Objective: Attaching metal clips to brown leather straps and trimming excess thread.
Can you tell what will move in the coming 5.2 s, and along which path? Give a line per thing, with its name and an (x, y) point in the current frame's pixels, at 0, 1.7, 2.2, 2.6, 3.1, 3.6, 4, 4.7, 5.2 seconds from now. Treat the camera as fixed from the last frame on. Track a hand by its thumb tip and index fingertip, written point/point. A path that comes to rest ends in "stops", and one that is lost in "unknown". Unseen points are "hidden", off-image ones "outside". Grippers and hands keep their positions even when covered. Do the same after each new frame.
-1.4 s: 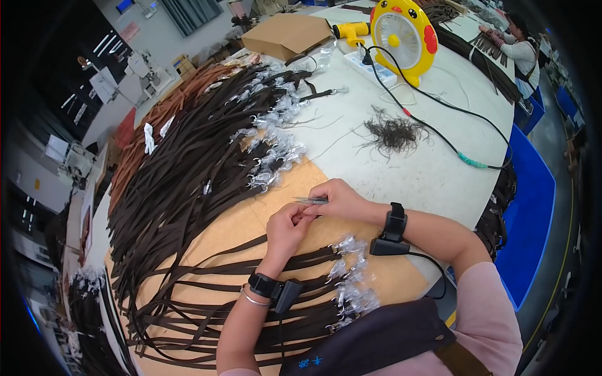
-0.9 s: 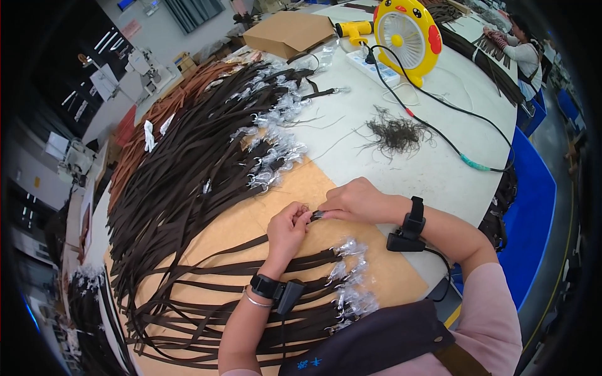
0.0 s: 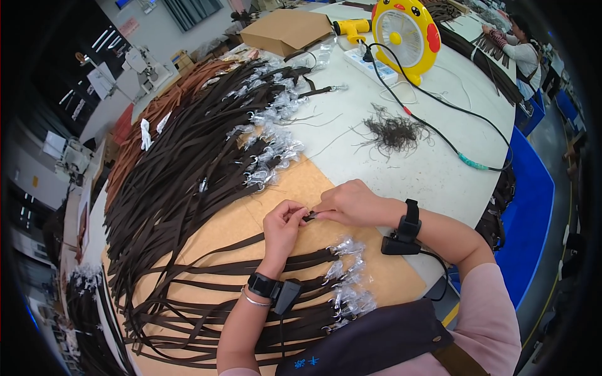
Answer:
metal thread snips: (312, 215) (282, 196) hidden hidden hidden hidden (339, 178) (316, 204) (320, 194)
dark brown leather strap with clip: (232, 247) hidden hidden hidden hidden hidden (256, 226) (233, 234) (232, 236)
left hand: (304, 209)/(306, 208) (203, 210)/(194, 200) unknown
right hand: (320, 220)/(319, 211) (291, 198)/(291, 203) (287, 192)/(283, 195) (289, 168)/(277, 169) (259, 199)/(248, 199) (274, 194)/(268, 187) (331, 190)/(330, 180) (319, 214)/(317, 202) (309, 208)/(313, 201)

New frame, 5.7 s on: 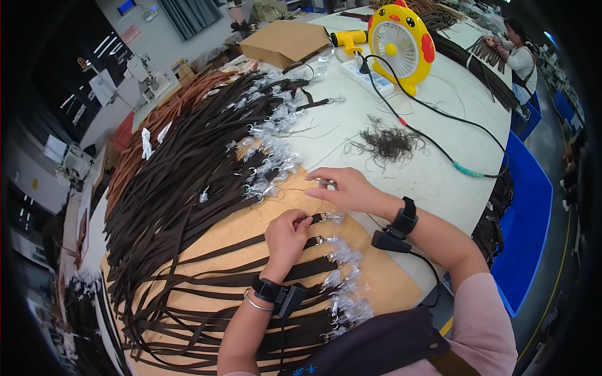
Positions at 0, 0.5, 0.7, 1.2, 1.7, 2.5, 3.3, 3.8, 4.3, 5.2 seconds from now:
metal thread snips: (322, 180) (319, 219) (319, 220) (318, 222) (317, 224) (324, 220) (317, 220) (317, 222) (316, 224) (274, 227)
loose dark thread strands: (287, 191) (287, 191) (287, 191) (287, 191) (287, 191) (287, 191) (287, 191) (287, 191) (287, 191) (286, 203)
right hand: (314, 194)/(313, 187) (327, 225)/(327, 217) (327, 225)/(328, 218) (327, 225)/(325, 219) (324, 229)/(322, 222) (323, 224)/(324, 213) (325, 226)/(323, 216) (326, 225)/(324, 218) (325, 228)/(324, 221) (277, 231)/(276, 226)

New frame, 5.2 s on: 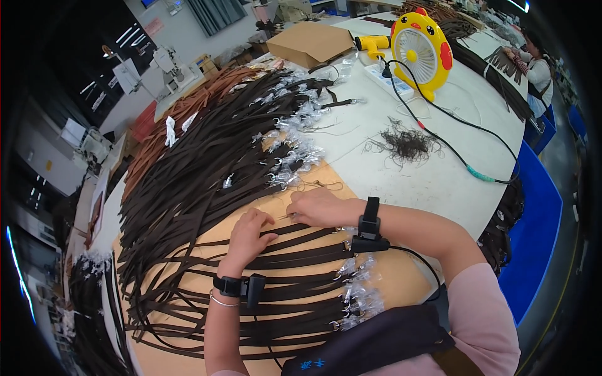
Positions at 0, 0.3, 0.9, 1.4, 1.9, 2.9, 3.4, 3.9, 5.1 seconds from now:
metal thread snips: (293, 215) (357, 161) (338, 235) (341, 222) (340, 219) (336, 194) (329, 195) (322, 203) (321, 203)
dark brown leather strap with clip: (246, 239) (265, 240) (241, 267) (248, 257) (248, 259) (263, 242) stops
loose dark thread strands: (310, 185) (341, 160) hidden hidden hidden hidden hidden hidden hidden
left hand: (272, 236)/(268, 223) (266, 245)/(260, 240) (218, 190)/(214, 187) (215, 188)/(211, 188) (235, 233)/(236, 235) (319, 207)/(311, 198) (311, 207)/(307, 205) (314, 209)/(310, 207) (313, 211)/(310, 210)
right hand: (296, 219)/(295, 215) (358, 164)/(361, 161) (334, 238)/(329, 234) (335, 231)/(332, 226) (337, 227)/(332, 221) (334, 204)/(329, 195) (331, 204)/(328, 193) (336, 208)/(329, 200) (330, 207)/(330, 202)

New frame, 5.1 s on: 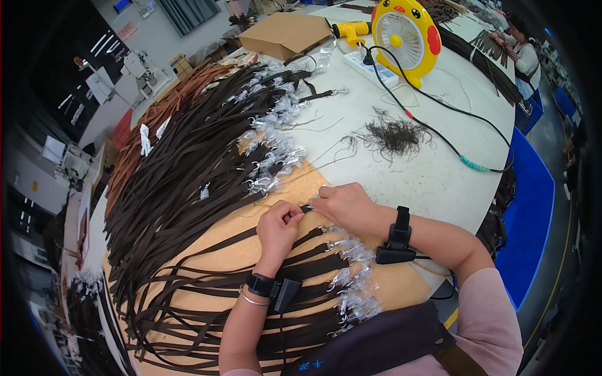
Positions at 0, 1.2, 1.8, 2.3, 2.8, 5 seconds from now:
metal thread snips: (309, 207) (312, 204) (308, 207) (323, 187) (320, 190) (320, 194)
left hand: (301, 216)/(297, 215) (301, 215)/(298, 214) (301, 215)/(298, 213) (281, 209)/(278, 201) (294, 207)/(293, 207) (284, 209)/(280, 204)
right hand: (318, 211)/(318, 205) (319, 207)/(317, 201) (316, 211)/(321, 209) (321, 197)/(319, 182) (320, 200)/(319, 191) (322, 206)/(325, 194)

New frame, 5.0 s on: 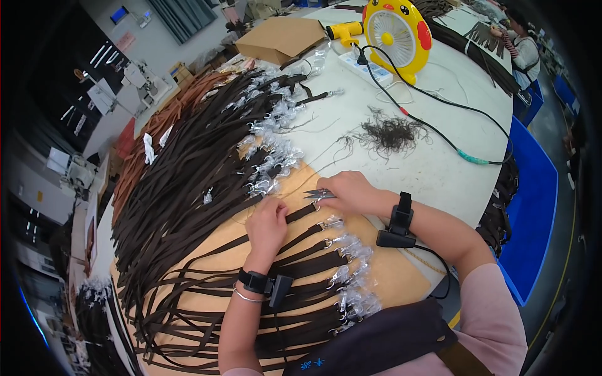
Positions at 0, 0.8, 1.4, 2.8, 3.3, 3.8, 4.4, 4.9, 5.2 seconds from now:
metal thread snips: (320, 195) (318, 209) (317, 209) (312, 213) (357, 199) (366, 204) stops
dark brown leather strap with clip: (287, 246) (287, 246) (287, 246) (287, 246) (287, 246) (287, 246) (257, 244) (260, 239) (262, 238)
dark brown leather strap with clip: (232, 243) (237, 244) (239, 242) (240, 242) (258, 238) (258, 254) (245, 239) (248, 226) (251, 234)
long dark thread strands: (296, 188) (296, 188) (296, 188) (296, 188) (296, 188) (306, 188) (301, 203) (324, 152) (360, 127)
left hand: (285, 211)/(281, 206) (310, 219)/(300, 210) (307, 218)/(303, 215) (302, 212)/(301, 214) (260, 227)/(248, 201) (251, 257)/(249, 256) (227, 249)/(227, 252) (233, 244)/(230, 245) (233, 250)/(230, 252)
right hand: (321, 206)/(324, 194) (327, 215)/(329, 206) (326, 215)/(322, 204) (320, 219)/(319, 212) (349, 208)/(348, 198) (322, 164)/(325, 161) (306, 219)/(314, 207) (335, 144)/(339, 155) (380, 102)/(381, 108)

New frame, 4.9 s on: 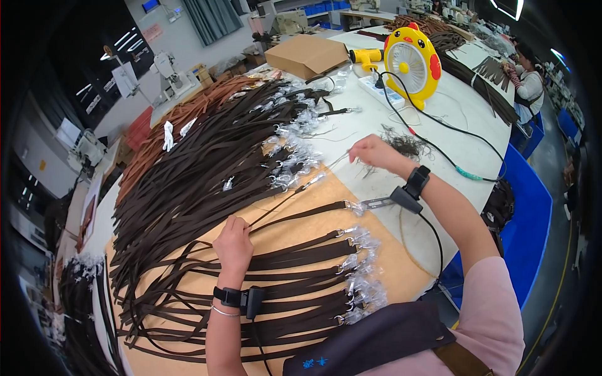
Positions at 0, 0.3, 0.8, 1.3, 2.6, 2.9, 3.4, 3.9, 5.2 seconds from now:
metal thread snips: (376, 203) (376, 203) (376, 203) (376, 203) (376, 203) (374, 190) (321, 205) (319, 212) (386, 218)
dark brown leather strap with clip: (282, 220) (285, 218) (312, 215) (312, 215) (312, 215) (312, 215) (312, 215) (312, 215) hidden
dark brown leather strap with clip: (264, 214) (265, 223) (261, 225) (244, 235) (248, 235) (249, 235) (251, 238) stops
long dark thread strands: (340, 159) (371, 143) hidden hidden hidden hidden hidden hidden hidden
left hand: (248, 230)/(245, 230) (246, 237)/(243, 238) (256, 239)/(252, 229) (291, 209)/(290, 207) (293, 220)/(293, 219) (300, 217)/(300, 212) (305, 224)/(306, 222) (306, 223)/(305, 224) (301, 246)/(298, 235)
right hand: (352, 151)/(353, 161) (392, 121)/(391, 127) (411, 128)/(404, 120) (311, 194)/(308, 189) (387, 153)/(391, 148) (389, 203)/(387, 195) (327, 207)/(328, 205) (328, 213)/(327, 211) (403, 160)/(414, 141)

